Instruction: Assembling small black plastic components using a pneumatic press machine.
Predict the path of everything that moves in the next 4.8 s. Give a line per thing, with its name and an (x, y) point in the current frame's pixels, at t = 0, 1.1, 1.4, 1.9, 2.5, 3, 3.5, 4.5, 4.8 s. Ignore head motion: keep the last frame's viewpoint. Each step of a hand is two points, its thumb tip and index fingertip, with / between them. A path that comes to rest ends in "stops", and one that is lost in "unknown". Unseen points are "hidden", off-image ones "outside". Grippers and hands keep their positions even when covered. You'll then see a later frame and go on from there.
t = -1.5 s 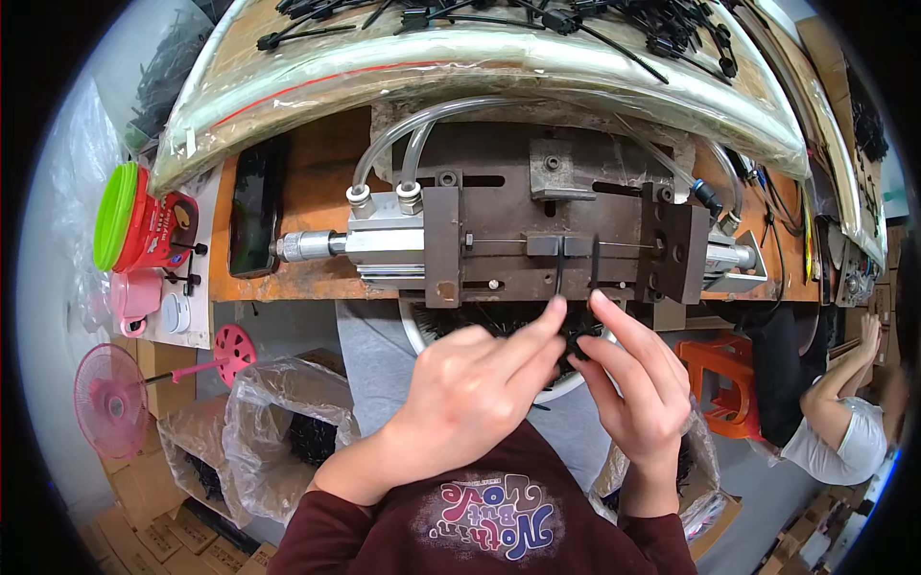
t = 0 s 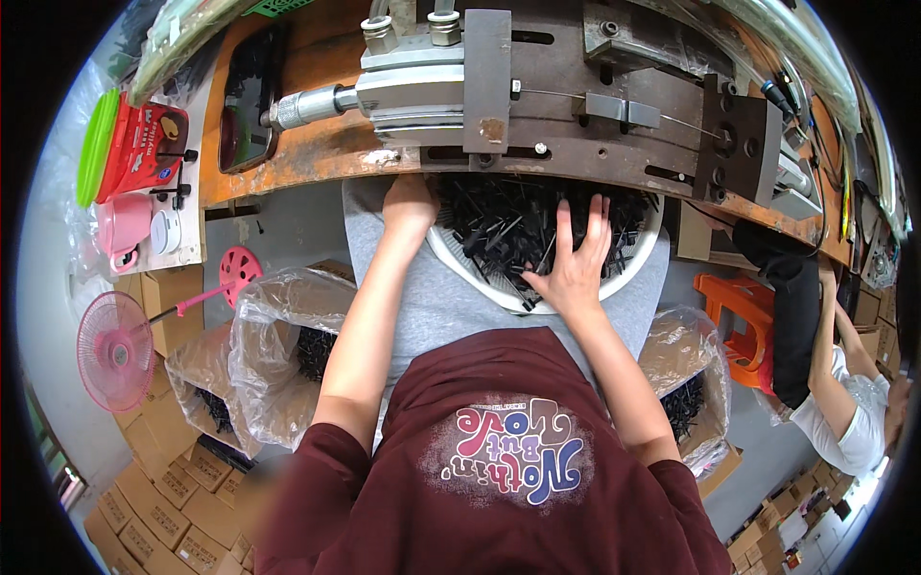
black plastic stem: hidden hidden outside (685, 157) (665, 164) (646, 175) (631, 120) (618, 111) (628, 115)
left hand: (432, 190)/(419, 174) (427, 240)/(418, 195) (486, 294)/(514, 259) (621, 250)/(628, 104) (619, 277)/(657, 240) (612, 261)/(637, 230) (615, 222)/(628, 191) (600, 208)/(614, 184) (629, 229)/(643, 174)
right hand: (524, 272)/(557, 204) (715, 102)/(741, 72) outside (711, 176)/(740, 143) unknown

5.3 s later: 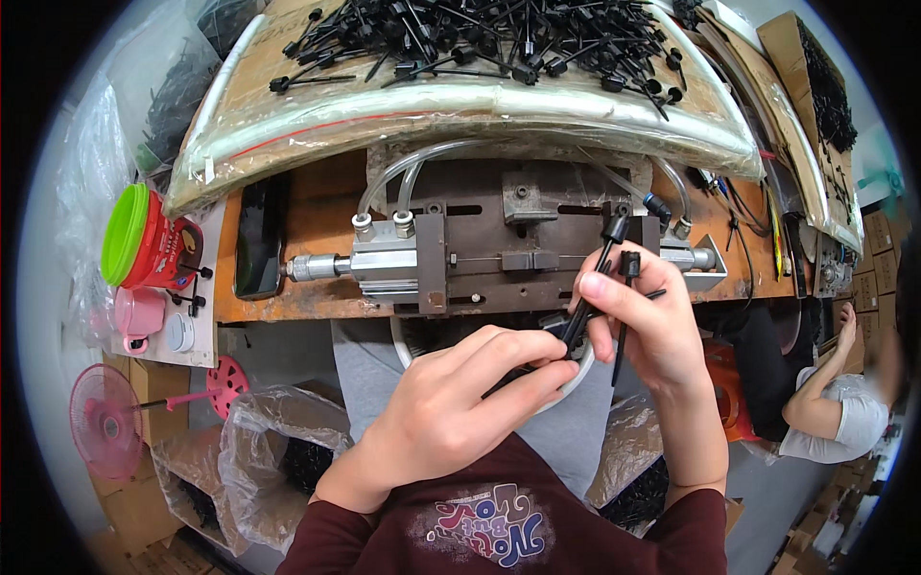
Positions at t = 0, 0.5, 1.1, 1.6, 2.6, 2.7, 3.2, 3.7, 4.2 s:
bunch of black plastic stems: (604, 282) (684, 270) (641, 318) (647, 304) (606, 376) (610, 378) (680, 328) (665, 340) (640, 391)
black plastic stem: (530, 359) (532, 264) (531, 261) hidden hidden hidden hidden hidden hidden
black plastic stem: hidden hidden hidden (561, 325) (530, 274) (530, 274) hidden hidden hidden
black plastic stem: hidden hidden hidden hidden (568, 376) (568, 382) (533, 268) (534, 266) hidden
left hand: (548, 400)/(570, 373) (532, 344)/(534, 319) (548, 356)/(549, 315) (538, 399)/(557, 369) (558, 404)/(571, 358) (559, 414)/(569, 369) (530, 344)/(536, 318) (545, 340)/(546, 312) (538, 359)/(549, 330)
right hand: (584, 279)/(586, 281) (682, 260)/(680, 244) (622, 326)/(628, 312) (629, 309)/(642, 289) (592, 396)/(594, 378) (594, 397)/(597, 377) (677, 347)/(699, 303) (671, 350)/(670, 308) (644, 371)/(600, 312)

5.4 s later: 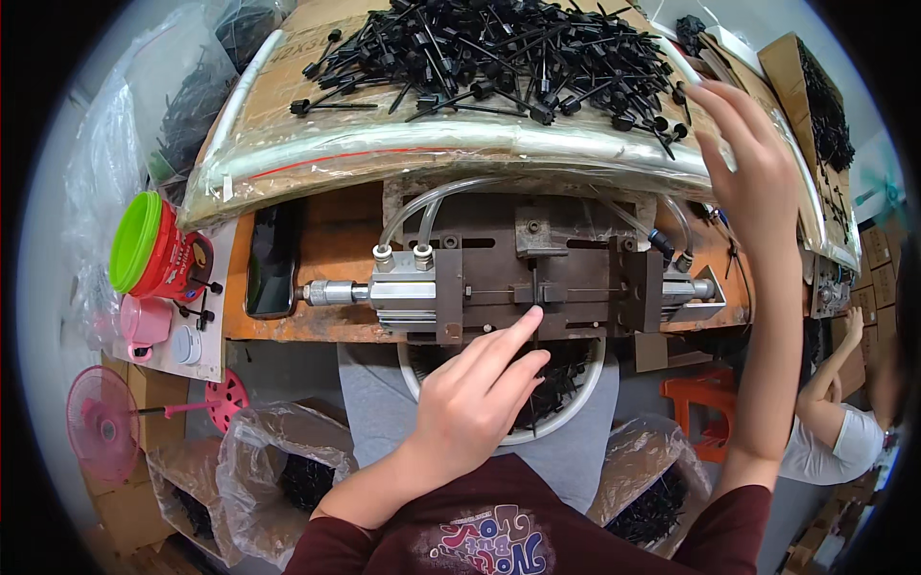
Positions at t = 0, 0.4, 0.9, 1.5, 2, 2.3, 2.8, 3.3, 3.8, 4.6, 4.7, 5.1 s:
black plastic stem: (535, 295) (540, 283) (539, 283) (567, 366) hidden hidden hidden hidden hidden hidden hidden hidden
bunch of black plastic stems: hidden (611, 102) (638, 80) (700, 92) (726, 95) (610, 320) (661, 329) (652, 351) (666, 329) (612, 380) (602, 374) (644, 351)
black plastic stem: hidden hidden hidden hidden hidden hidden (540, 295) (539, 290) (540, 326) hidden hidden hidden
left hand: (531, 380)/(539, 359) (531, 359)/(538, 338) (527, 359)/(536, 340) (533, 432)/(544, 415) (536, 458)/(544, 423) (537, 384)/(555, 322) (537, 377)/(540, 353) (541, 364)/(542, 339) (548, 438)/(558, 404) (580, 415)/(582, 379) (578, 426)/(583, 394) (534, 367)/(540, 340)
right hand: (707, 136)/(684, 91) (638, 108)/(587, 75) (625, 95)/(622, 69) (678, 91)/(681, 90) (740, 96)/(723, 89) (600, 332)/(596, 311) (663, 325)/(666, 309) (654, 347)/(658, 329) (661, 331)/(671, 312) (597, 394)/(602, 372) (583, 398)/(586, 374) (630, 361)/(642, 349)

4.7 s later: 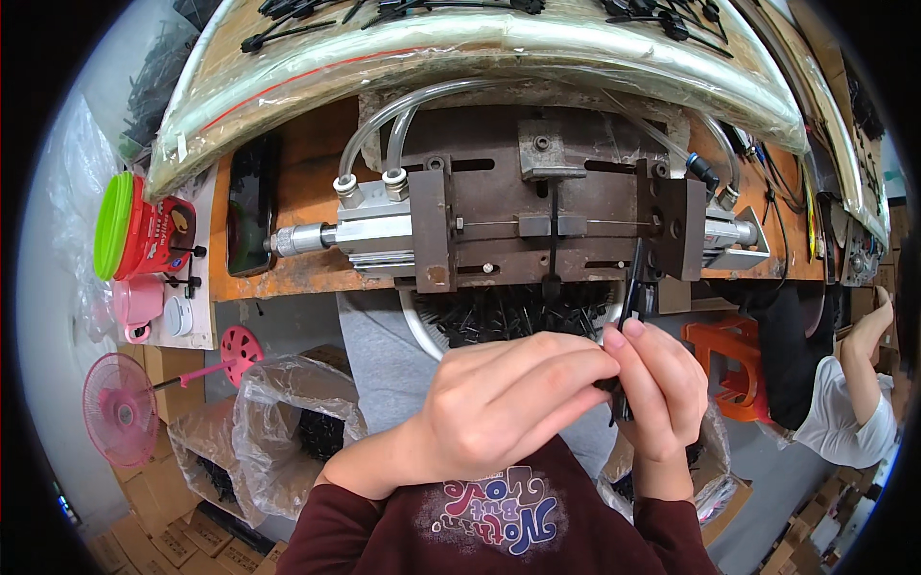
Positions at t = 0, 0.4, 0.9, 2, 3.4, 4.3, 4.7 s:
bunch of black plastic stems: (629, 331) (681, 306) (665, 362) (657, 333) hidden hidden hidden
bunch of black plastic stems: hidden hidden hidden hidden (650, 9) (607, 8) outside
left hand: (597, 395)/(606, 360) (547, 316)/(555, 284) (584, 366)/(593, 305) (550, 320)/(563, 283) (547, 307)/(553, 285) (551, 419)/(561, 399) (531, 402)/(538, 386)
right hand: (605, 359)/(610, 331) (663, 315)/(680, 304) (638, 336)/(653, 314) (666, 321)/(661, 320) (679, 31)/outside (641, 17)/outside (646, 4)/outside

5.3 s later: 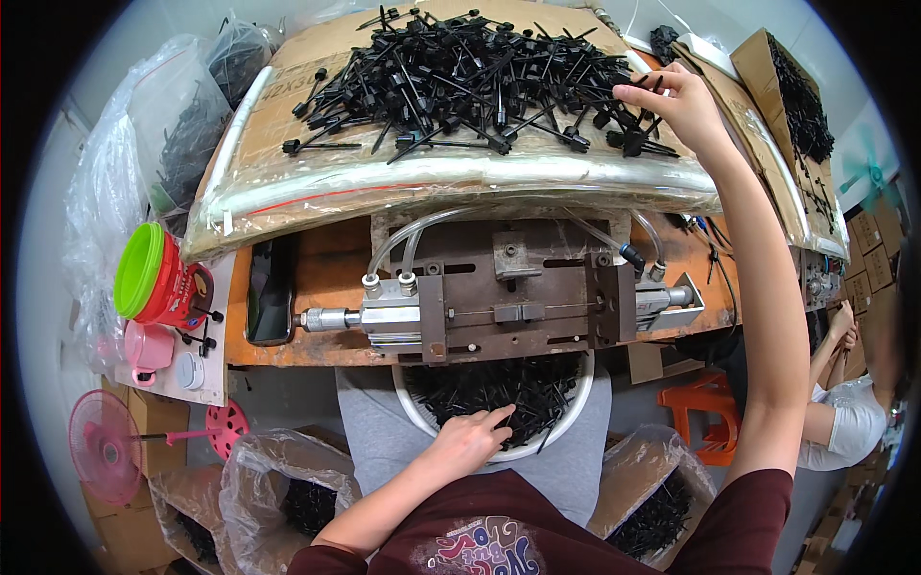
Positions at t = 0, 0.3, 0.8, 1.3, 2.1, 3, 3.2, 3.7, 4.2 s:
bunch of black plastic stems: (642, 89) (649, 93) (672, 72) (676, 68) (614, 309) (611, 353) (602, 365) (656, 319) (564, 341)
black plastic stem: hidden hidden hidden hidden (542, 387) (519, 312) (519, 312) hidden hidden
black plastic stem: hidden hidden hidden hidden hidden hidden (570, 389) (521, 310) (522, 307)
left hand: (497, 448)/(504, 436) (493, 448)/(501, 436) (500, 453)/(517, 419) (533, 383)/(528, 329) (531, 444)/(537, 417) (549, 395)/(557, 346) (552, 447)/(572, 415) (521, 380)/(524, 358) (520, 376)/(523, 354)
right hand: (615, 94)/(636, 93) (623, 93)/(642, 110) (670, 73)/(660, 69) (677, 66)/(666, 56) (628, 291)/(609, 280) (630, 334)/(614, 324) (616, 341)/(597, 338) (706, 348)/(653, 290) (559, 396)/(560, 375)

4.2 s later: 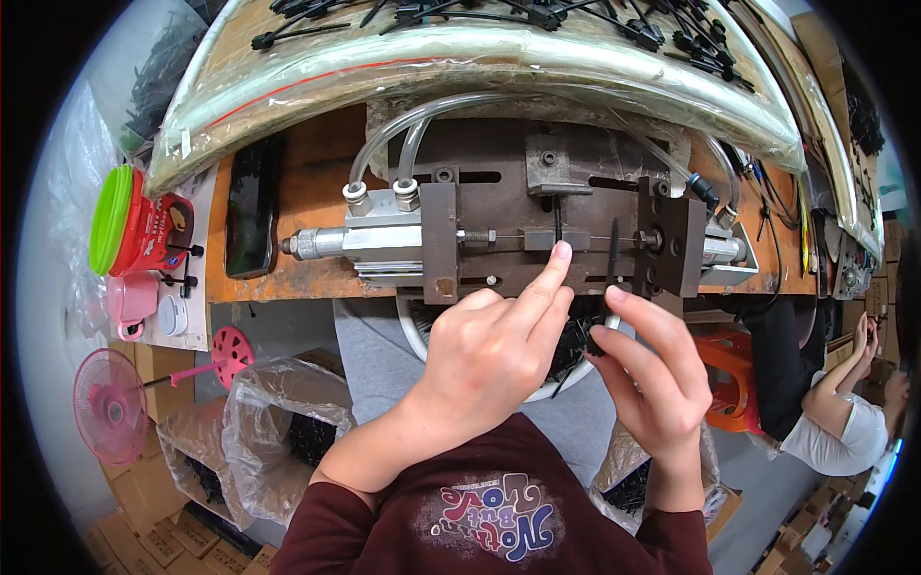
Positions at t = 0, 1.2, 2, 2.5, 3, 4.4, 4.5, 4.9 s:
bunch of black plastic stems: hidden (711, 52) (739, 70) (681, 241) (708, 326) (626, 412) (626, 406) (656, 390)
black plastic stem: hidden hidden hidden hidden hidden (576, 386) (574, 385) (524, 415)
left hand: (549, 321)/(557, 295) (552, 469)/(557, 434) (546, 476)/(551, 440) (552, 361)/(547, 239) (546, 392)/(550, 343) (560, 425)/(580, 367) (557, 425)/(580, 366) (501, 479)/(521, 405)
right hand: (595, 353)/(603, 331) (719, 63)/(714, 16) (732, 84)/(731, 53) (672, 307)/(696, 259) (651, 362)/(670, 324) (587, 403)/(595, 372) (580, 409)/(594, 378) (615, 432)/(620, 409)

